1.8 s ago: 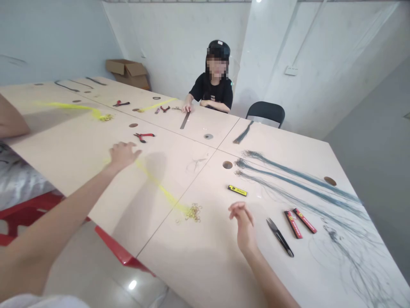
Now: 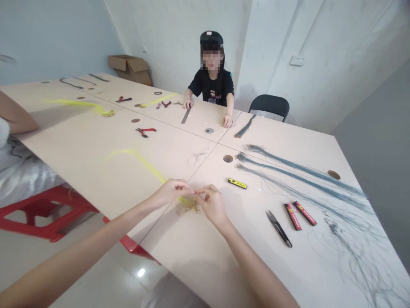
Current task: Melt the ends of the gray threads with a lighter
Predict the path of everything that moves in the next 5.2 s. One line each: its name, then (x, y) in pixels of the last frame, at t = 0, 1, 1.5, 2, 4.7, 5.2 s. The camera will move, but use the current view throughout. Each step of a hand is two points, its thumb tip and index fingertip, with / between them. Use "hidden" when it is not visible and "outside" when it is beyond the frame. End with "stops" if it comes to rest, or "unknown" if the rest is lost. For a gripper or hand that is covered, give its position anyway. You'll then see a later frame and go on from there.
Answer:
yellow thread with gold hook: (194, 192) (195, 192) (207, 186) (211, 185) hidden (286, 164)
left hand: (194, 191)/(191, 196) (193, 192)/(189, 196) (187, 188)/(184, 192) (190, 197)/(190, 197) unknown
right hand: (195, 196)/(193, 196) (197, 193)/(195, 194) (209, 187)/(206, 187) (210, 186)/(208, 188) unknown

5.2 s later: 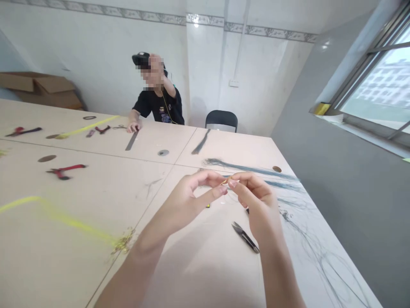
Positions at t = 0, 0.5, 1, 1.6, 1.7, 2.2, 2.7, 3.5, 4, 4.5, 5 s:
yellow lighter: (208, 205) (208, 205) (208, 205) (204, 205) (203, 205) (200, 204) (212, 178) (226, 175) (224, 173) (221, 170) (222, 171)
yellow thread with gold hook: (226, 182) (223, 180) (223, 177) (223, 177) (224, 178) (185, 155) (180, 151) (211, 166) stops
left hand: (231, 185)/(229, 185) (217, 178)/(216, 184) (222, 174)/(220, 182) (224, 178)/(224, 188) (225, 179)/(223, 188) (186, 156)/(183, 160) (179, 155)/(178, 158) (210, 168)/(213, 173) (209, 172)/(214, 175) stops
right hand: (231, 180)/(228, 185) (227, 180)/(225, 181) (225, 180)/(226, 188) (227, 178)/(225, 184) (227, 177)/(226, 184) (199, 202)/(198, 200) (204, 176)/(199, 177) (225, 159)/(226, 184) stops

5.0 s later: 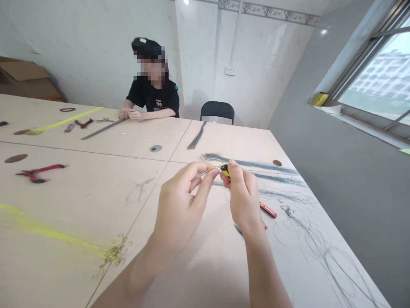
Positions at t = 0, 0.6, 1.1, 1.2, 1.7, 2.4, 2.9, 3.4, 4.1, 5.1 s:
yellow lighter: (226, 172) (237, 169) (224, 177) (221, 186) (210, 220) stops
black thread snips: (238, 228) (238, 228) (238, 228) (238, 228) (238, 228) (238, 228) (246, 234) (244, 204) (227, 190) (241, 230)
yellow thread with gold hook: (215, 168) (215, 167) (208, 161) (207, 161) (220, 172) (227, 183) (218, 174) (217, 173) (213, 166) (153, 149)
left hand: (211, 172)/(215, 177) (210, 172)/(213, 176) (206, 167)/(206, 172) (207, 166)/(206, 171) (223, 172)/(222, 180) (231, 184)/(227, 196) (221, 174)/(218, 184) (221, 174)/(218, 182) (213, 169)/(215, 174) (157, 149)/(158, 156)
right hand: (231, 158)/(231, 187) (237, 153)/(238, 179) (223, 164)/(222, 187) (205, 195)/(210, 206) (218, 201)/(213, 199) (234, 186)/(232, 192) (243, 231)/(246, 222) (244, 206)/(237, 200) (226, 175)/(219, 191) (241, 236)/(237, 225)

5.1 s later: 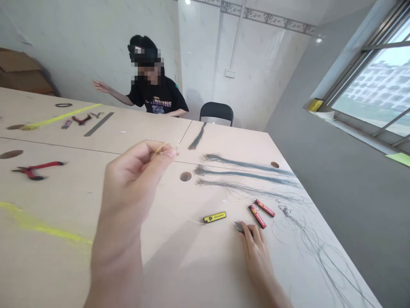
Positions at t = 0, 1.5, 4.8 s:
left hand: (173, 150)/(173, 156) (203, 171)/(202, 179) (146, 183)/(143, 182)
right hand: (242, 234)/(237, 224) (267, 173)/(269, 175) (292, 213)/(293, 206)

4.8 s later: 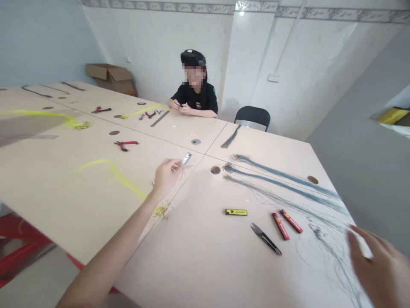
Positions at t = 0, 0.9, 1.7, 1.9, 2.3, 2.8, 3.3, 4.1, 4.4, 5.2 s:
white lighter: (185, 160) (164, 179) stops
white lighter: hidden (278, 192) (272, 192) (271, 192) (273, 191) (270, 192) (269, 192) (224, 226) (225, 228) hidden
left hand: (187, 165)/(185, 164) (244, 217)/(244, 216) (248, 221)/(247, 222) (248, 222)/(248, 223) (248, 222)/(247, 224) (248, 223)/(248, 224) (248, 224)/(248, 225) (165, 203)/(163, 209) (167, 205)/(168, 208) (174, 201)/(171, 207)
right hand: (323, 232)/(326, 224) (281, 176)/(276, 194) (272, 183)/(274, 196) (271, 183)/(273, 196) (275, 178)/(274, 195) (269, 182)/(271, 195) (270, 177)/(268, 196) (222, 229)/(222, 218) (221, 229)/(221, 218) (211, 227)/(207, 220)

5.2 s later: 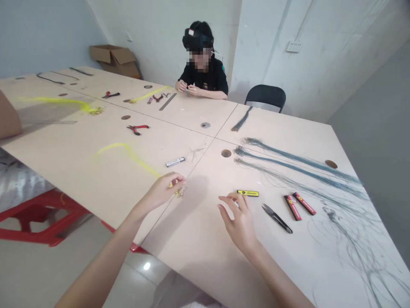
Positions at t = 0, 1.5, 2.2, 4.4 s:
yellow thread with gold hook: (184, 181) (271, 175) (275, 164) (266, 154)
left hand: (187, 181)/(184, 186) (226, 162)/(221, 161) (279, 160)/(273, 168) (267, 154)/(262, 156)
right hand: (223, 205)/(219, 199) (275, 176)/(271, 181) (275, 169)/(272, 174) unknown

